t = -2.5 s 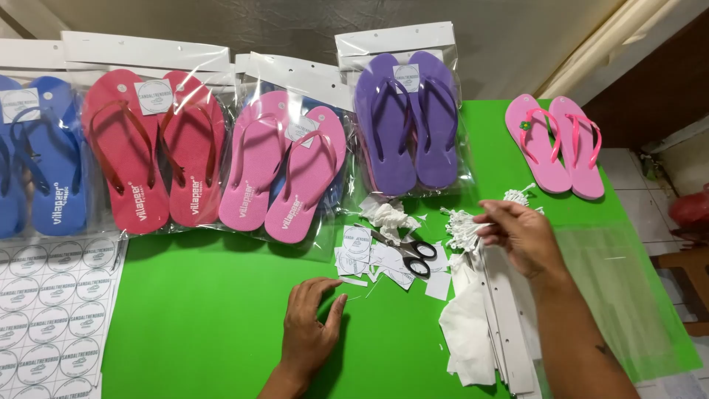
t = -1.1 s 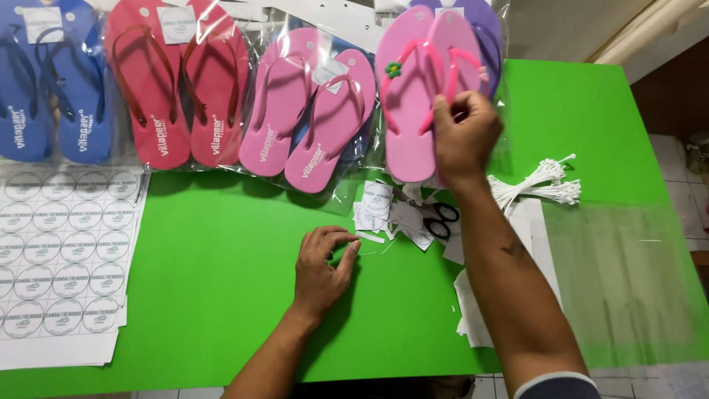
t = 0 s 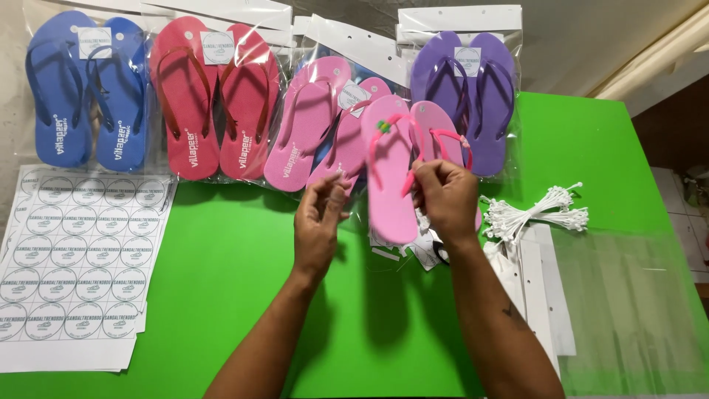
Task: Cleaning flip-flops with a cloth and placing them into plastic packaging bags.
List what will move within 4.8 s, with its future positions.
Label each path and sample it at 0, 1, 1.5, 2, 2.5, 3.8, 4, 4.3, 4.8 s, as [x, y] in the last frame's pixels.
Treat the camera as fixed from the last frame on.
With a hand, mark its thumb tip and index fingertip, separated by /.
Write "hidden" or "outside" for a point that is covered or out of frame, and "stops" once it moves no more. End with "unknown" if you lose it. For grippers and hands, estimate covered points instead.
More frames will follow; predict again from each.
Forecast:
pink flip-flop with green flower: [390, 172] [327, 222] [334, 225] [357, 242] [372, 238] [340, 220] [337, 218] [343, 223] [344, 232]
pink flip-flop with pale pink flower: [442, 155] [492, 162] stops
crumpled white cloth: [434, 203] [434, 203] [466, 179] [401, 226] [419, 220] [411, 223] [416, 218] [421, 224] [339, 193]
left hand: [342, 189]/[344, 177] [296, 183]/[324, 182] [310, 185]/[335, 188] [355, 213]/[363, 213] [375, 221]/[381, 220] [366, 223]/[353, 214] [358, 219]/[345, 210] [367, 232]/[355, 222] [369, 240]/[360, 213]
right hand: [415, 163]/[412, 183] [476, 166]/[484, 161] [467, 186]/[477, 175] [367, 214]/[375, 227] [398, 200]/[392, 221] [411, 212]/[403, 195] [426, 198]/[399, 211] [431, 208]/[415, 213] [340, 196]/[346, 186]

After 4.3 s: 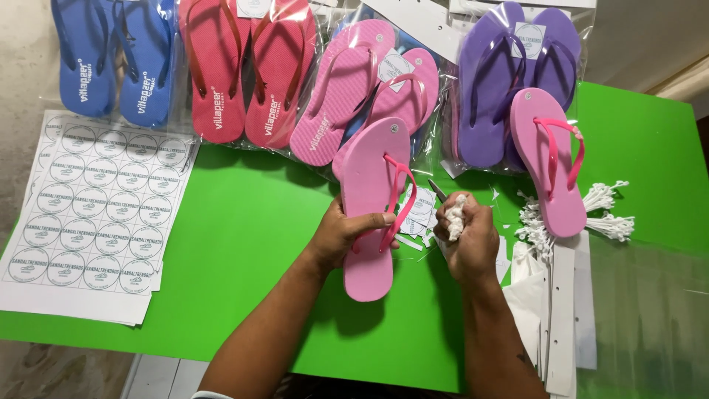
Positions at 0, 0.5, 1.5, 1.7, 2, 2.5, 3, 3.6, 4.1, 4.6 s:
pink flip-flop with green flower: [371, 207] [369, 215] [377, 216] [384, 222] [376, 217] [386, 219] [384, 223] [383, 220] [392, 226] [373, 201]
crumpled white cloth: [454, 217] [373, 175] [375, 183] [418, 152] [374, 202] [425, 152] [393, 179] [380, 206] [420, 159] [437, 156]
left hand: [399, 221]/[386, 208] [396, 228]/[389, 198] [406, 240]/[408, 216] [407, 243]/[406, 219] [403, 236]/[402, 213] [410, 245]/[407, 219] [403, 243]/[403, 225] [404, 232]/[401, 215] [419, 254]/[416, 226] [406, 203]/[388, 195]
right hand: [467, 201]/[448, 204] [374, 178]/[381, 169] [379, 190]/[377, 174] [416, 158]/[426, 144] [376, 208]/[373, 192] [417, 158]/[431, 146] [393, 182]/[397, 170] [384, 213]/[383, 197] [414, 164]/[425, 153] [427, 160]/[434, 149]

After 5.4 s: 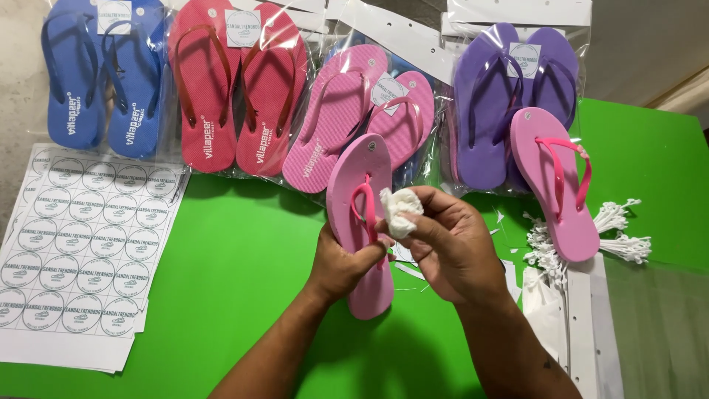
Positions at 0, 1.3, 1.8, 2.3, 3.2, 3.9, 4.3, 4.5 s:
pink flip-flop with green flower: [362, 224] [360, 233] [383, 252] [355, 224] [357, 226] [386, 248] [375, 236] [369, 230]
crumpled white cloth: [400, 211] [380, 215] [420, 174] [376, 232] [379, 230] [454, 163] [436, 173] [437, 181]
left hand: [383, 243]/[378, 225] [372, 248]/[372, 233] [394, 270]/[390, 263] [369, 244]/[371, 227] [373, 240]/[372, 221] [395, 269]/[401, 256] [393, 255]/[395, 232] [373, 214]/[381, 225]
right hand: [401, 217]/[395, 197] [374, 219]/[374, 199] [412, 178]/[427, 162] [375, 239]/[367, 217] [374, 238]/[373, 215] [445, 164]/[464, 149] [429, 181]/[444, 161] [428, 193]/[436, 169]

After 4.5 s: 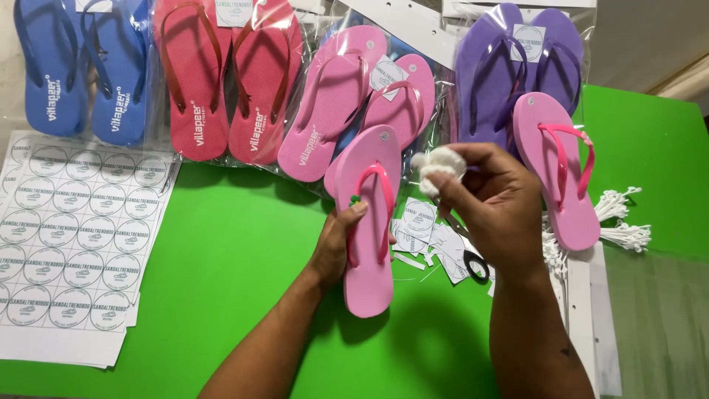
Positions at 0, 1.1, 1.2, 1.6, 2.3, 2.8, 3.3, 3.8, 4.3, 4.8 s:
pink flip-flop with green flower: [368, 219] [324, 147] [324, 124] [302, 131] [297, 135] [329, 139] [348, 141] [341, 138] [391, 168] [417, 211]
crumpled white cloth: [439, 168] [355, 227] [377, 236] [369, 225] [376, 224] [397, 208] [389, 208] [374, 232] [415, 189] [488, 157]
left hand: [372, 203]/[380, 214] [303, 135]/[319, 131] [296, 129]/[304, 112] [287, 160]/[292, 138] [275, 156]/[281, 136] [366, 140]/[340, 114] [382, 150]/[293, 97] [335, 146]/[284, 94] [390, 179]/[343, 101] [410, 212]/[396, 124]
right hand: [429, 180]/[438, 155] [356, 235]/[354, 225] [373, 251]/[370, 229] [359, 230]/[366, 211] [363, 231]/[372, 213] [384, 211]/[392, 198] [376, 219]/[383, 169] [364, 246]/[361, 217] [400, 195]/[414, 170] [467, 158]/[494, 139]

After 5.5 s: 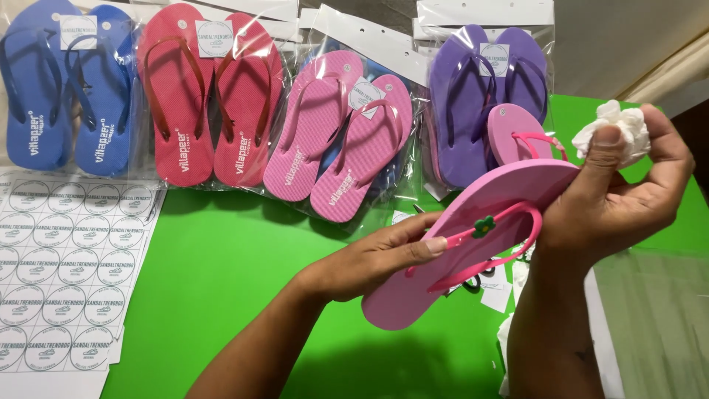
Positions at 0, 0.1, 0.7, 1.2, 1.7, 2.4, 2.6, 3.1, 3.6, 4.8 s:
pink flip-flop with green flower: [465, 238] [462, 242] [421, 238] [431, 238] [427, 216] [379, 217] [349, 216] [300, 217] stops
pink flip-flop with pale pink flower: [523, 142] [523, 142] [523, 142] [523, 142] [523, 142] [523, 142] [523, 142] [523, 142] [528, 160] [414, 241]
crumpled white cloth: [615, 132] [605, 130] [435, 205] [510, 151] [488, 170] [458, 196] [410, 236] [411, 215] [557, 178] [487, 190]
left hand: [440, 243]/[470, 220] [453, 258]/[478, 237] [429, 258]/[430, 243] [442, 261]/[439, 244] [424, 222]/[434, 207] [391, 183]/[381, 181] [332, 138]/[343, 155] [272, 132]/[252, 117] [288, 134]/[278, 114] [400, 185]/[420, 160]
right hand: [615, 122]/[644, 120] [602, 122]/[632, 117] [427, 220]/[432, 193] [490, 152]/[523, 137] [475, 147]/[461, 159] [416, 192]/[428, 170] [366, 259]/[369, 246] [369, 216]/[378, 174] [528, 165]/[547, 165] [439, 165]/[446, 173]

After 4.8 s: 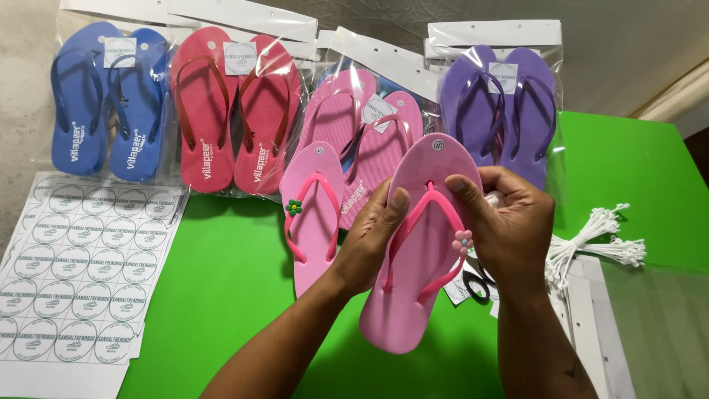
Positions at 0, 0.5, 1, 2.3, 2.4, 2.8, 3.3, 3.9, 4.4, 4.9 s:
pink flip-flop with pale pink flower: [421, 244] [422, 242] [398, 234] [418, 260] [419, 261] [403, 251] [422, 262] [424, 253] [420, 269] [430, 262]
crumpled white cloth: [493, 199] [477, 204] [436, 190] [472, 166] [486, 165] [443, 202] [489, 166] [501, 157] [434, 222] [500, 168]
left hand: [409, 194]/[429, 170] [462, 263]/[427, 186] [403, 213]/[402, 174] [414, 246]/[418, 229] [417, 245]/[420, 227] [406, 228]/[406, 207] [449, 253]/[447, 201] [448, 239]/[452, 197] [451, 271]/[458, 224] [455, 269]/[454, 210]
right hand: [447, 176]/[454, 184] [429, 183]/[475, 157] [419, 200]/[442, 171] [462, 173]/[475, 147] [476, 165]/[491, 143] [441, 213]/[436, 182] [476, 167]/[486, 148] [486, 157]/[501, 139] [442, 229]/[427, 219] [485, 169]/[501, 150]

